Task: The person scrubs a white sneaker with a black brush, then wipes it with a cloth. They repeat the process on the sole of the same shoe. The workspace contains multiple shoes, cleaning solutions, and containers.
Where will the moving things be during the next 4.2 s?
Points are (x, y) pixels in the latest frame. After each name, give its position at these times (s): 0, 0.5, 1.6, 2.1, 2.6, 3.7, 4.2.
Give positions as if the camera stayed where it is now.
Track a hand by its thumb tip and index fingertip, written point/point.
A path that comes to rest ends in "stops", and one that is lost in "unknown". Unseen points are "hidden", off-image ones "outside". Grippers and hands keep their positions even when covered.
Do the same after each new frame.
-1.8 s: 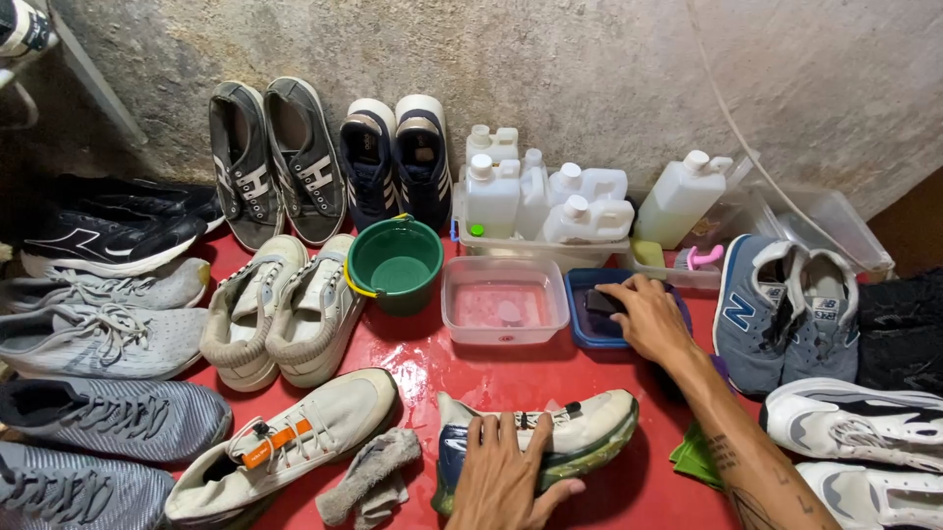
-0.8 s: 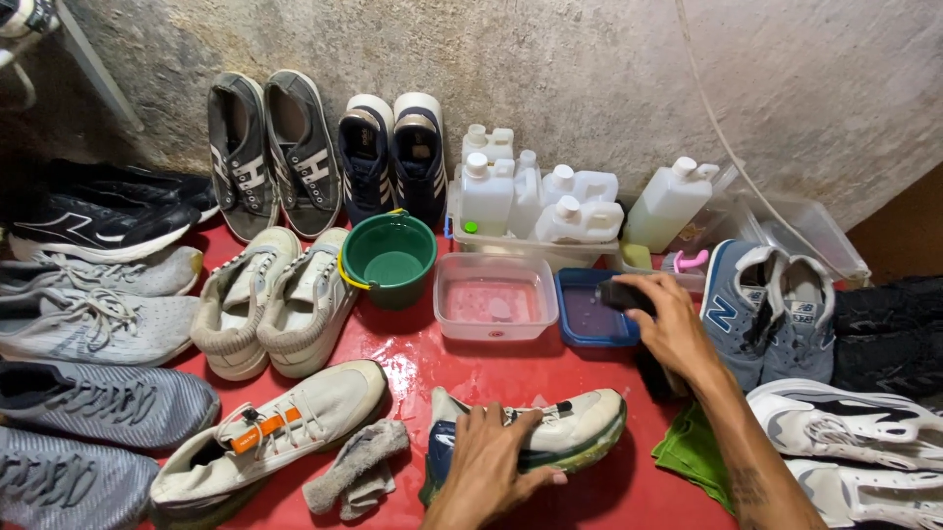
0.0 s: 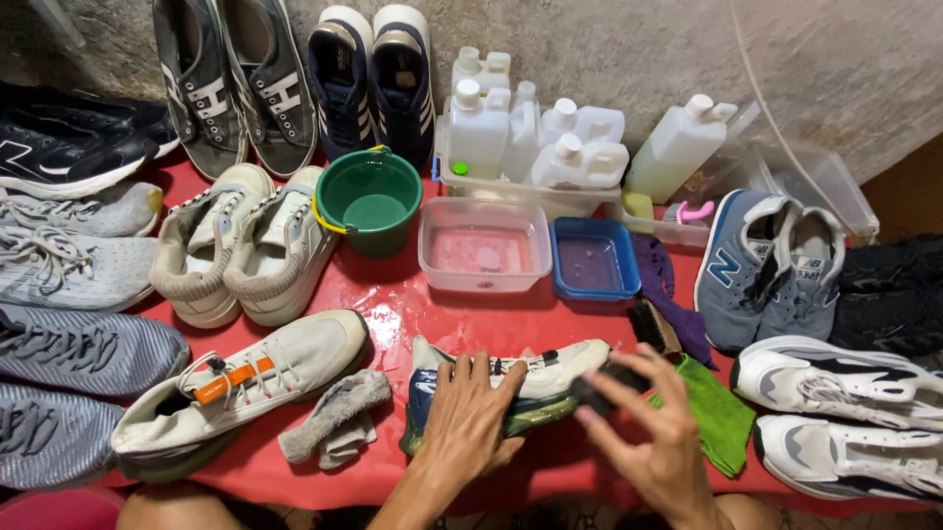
black scrubbing brush: (610, 387) (599, 403) (623, 390) (624, 385) (623, 384) (636, 373) (614, 391)
right hand: (582, 417)/(589, 374) (568, 427)/(572, 392) (599, 417)/(605, 379) (616, 402)/(615, 379) (623, 400)/(615, 378) (613, 392)/(609, 366) (579, 407)/(577, 366)

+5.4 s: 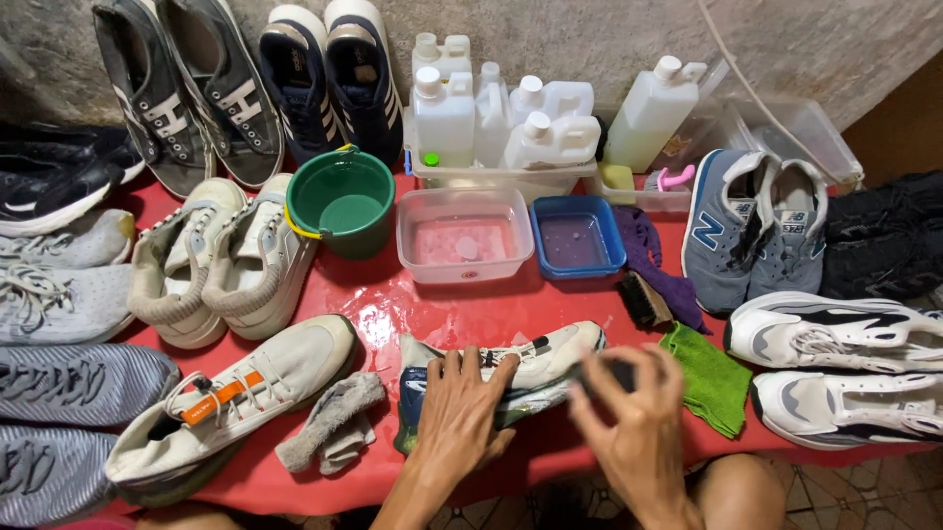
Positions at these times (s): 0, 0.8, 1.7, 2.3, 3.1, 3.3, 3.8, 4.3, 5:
black scrubbing brush: (609, 375) (611, 374) (611, 368) (625, 350) (622, 336) (613, 357) (611, 369) (592, 386) (571, 399)
right hand: (572, 389)/(580, 348) (567, 396)/(575, 341) (587, 395)/(577, 363) (615, 356)/(605, 330) (623, 343)/(613, 311) (615, 361)/(604, 331) (592, 385)/(588, 362) (552, 412)/(549, 365) (528, 418)/(526, 375)

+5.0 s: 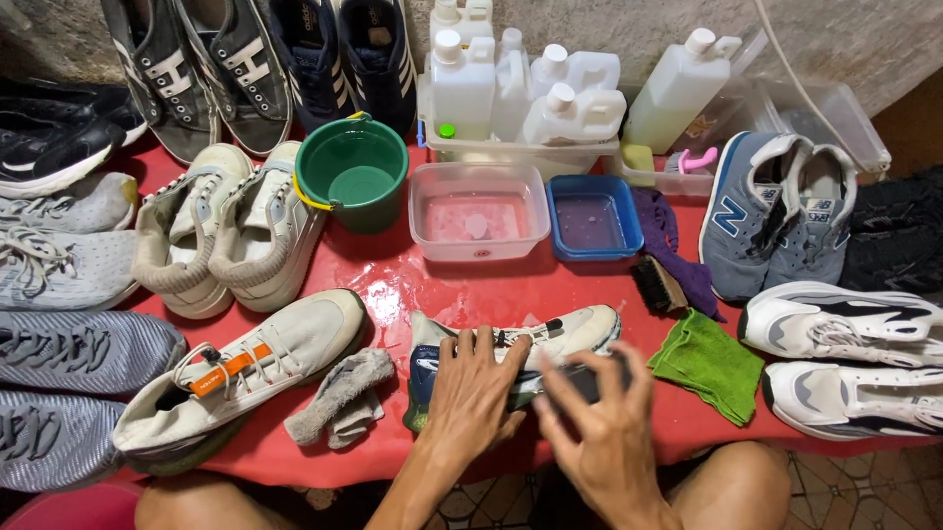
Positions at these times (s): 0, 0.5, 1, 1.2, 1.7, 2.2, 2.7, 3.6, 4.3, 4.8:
black scrubbing brush: (586, 381) (587, 379) (598, 380) (631, 356) (633, 356) (634, 355) (636, 356) (637, 356) (636, 358) (575, 386)
right hand: (541, 400)/(541, 356) (541, 398)/(550, 371) (552, 393)/(558, 370) (590, 362)/(604, 340) (586, 366)/(605, 341) (591, 369)/(606, 336) (593, 369)/(608, 336) (593, 368)/(611, 335) (593, 370)/(611, 336) (540, 417)/(542, 380)

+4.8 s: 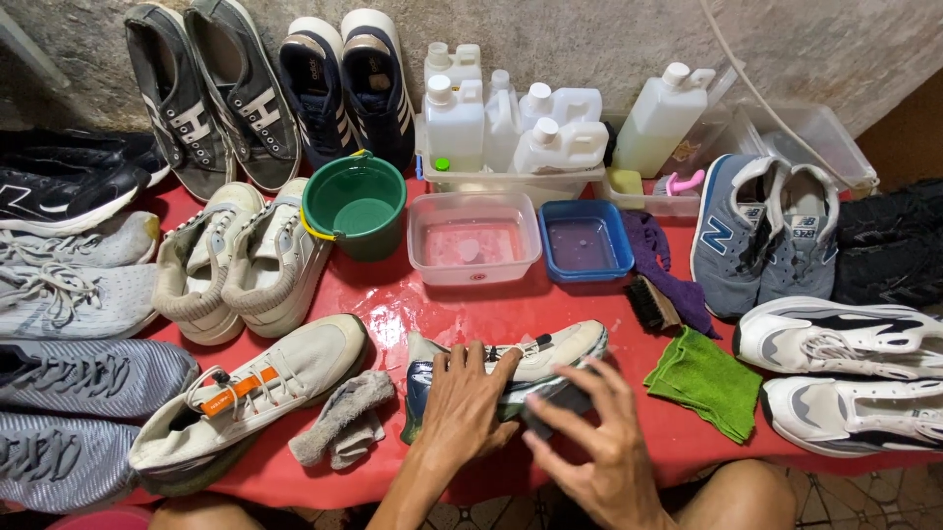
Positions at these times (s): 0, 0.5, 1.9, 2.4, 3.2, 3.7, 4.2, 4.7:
black scrubbing brush: (563, 405) (567, 392) (615, 359) (623, 335) (613, 354) (591, 367) (588, 369) (580, 374)
left hand: (509, 426)/(515, 350) (507, 426)/(515, 354) (508, 432)/(516, 355) (511, 433)/(517, 352) (523, 423)/(517, 341) (506, 381)/(508, 354) (497, 375)/(510, 345) (498, 378)/(511, 349)
right hand: (530, 436)/(530, 399) (530, 417)/(534, 382) (595, 386)/(589, 352) (617, 348)/(606, 314) (582, 369)/(583, 327) (551, 388)/(561, 347) (548, 384)/(561, 353) (539, 392)/(548, 357)

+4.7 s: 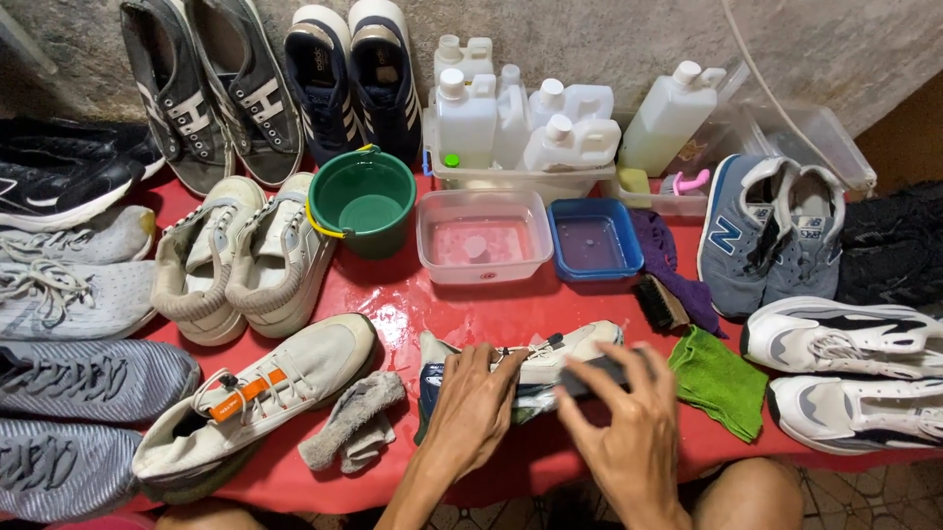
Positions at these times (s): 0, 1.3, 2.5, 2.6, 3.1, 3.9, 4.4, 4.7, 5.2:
black scrubbing brush: (601, 375) (621, 362) (591, 381) (612, 368) (623, 368) (631, 353) (634, 353) (598, 372) (610, 369)
left hand: (514, 378)/(527, 349) (530, 433)/(531, 343) (515, 425)/(528, 349) (514, 422)/(526, 351) (515, 433)/(528, 354) (518, 434)/(536, 355) (533, 433)/(536, 351) (517, 397)/(527, 364) (525, 388)/(526, 356)
right hand: (559, 393)/(568, 358) (588, 375)/(596, 336) (554, 409)/(557, 378) (579, 383)/(599, 346) (599, 390)/(602, 361) (615, 376)/(599, 343) (598, 371)/(610, 338) (550, 395)/(553, 374) (562, 385)/(576, 354)

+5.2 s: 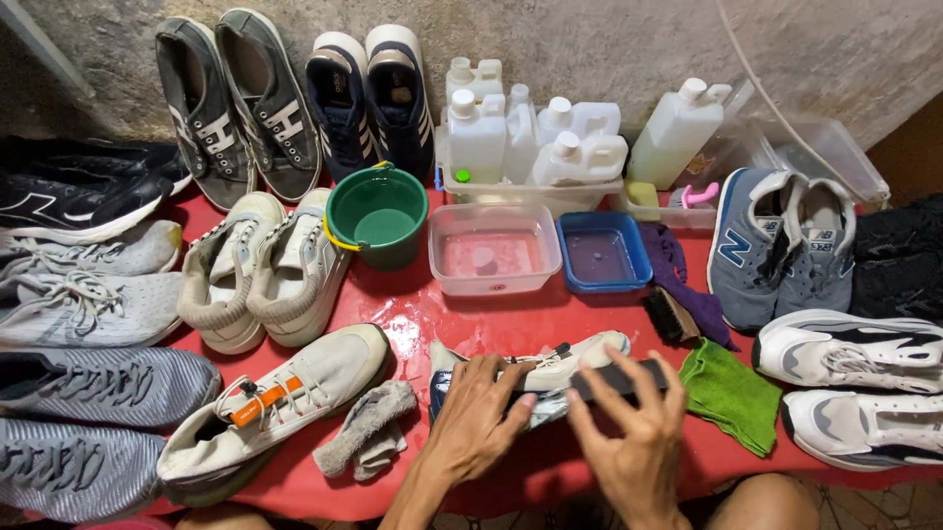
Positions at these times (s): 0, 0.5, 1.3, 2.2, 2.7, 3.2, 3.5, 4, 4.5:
black scrubbing brush: (617, 380) (618, 377) (631, 369) (632, 370) (639, 349) (633, 369) stops
left hand: (533, 398)/(535, 367) (520, 441)/(529, 364) (519, 438)/(528, 361) (517, 438)/(529, 363) (517, 441)/(529, 369) (519, 445)/(532, 368) stops
right hand: (570, 395)/(583, 365) (574, 386)/(583, 360) (588, 378)/(594, 350) (605, 370)/(608, 348) (638, 340)/(631, 308) (640, 368)/(623, 342) (633, 371)/(621, 344) (643, 378)/(626, 344) (618, 373)/(618, 340)

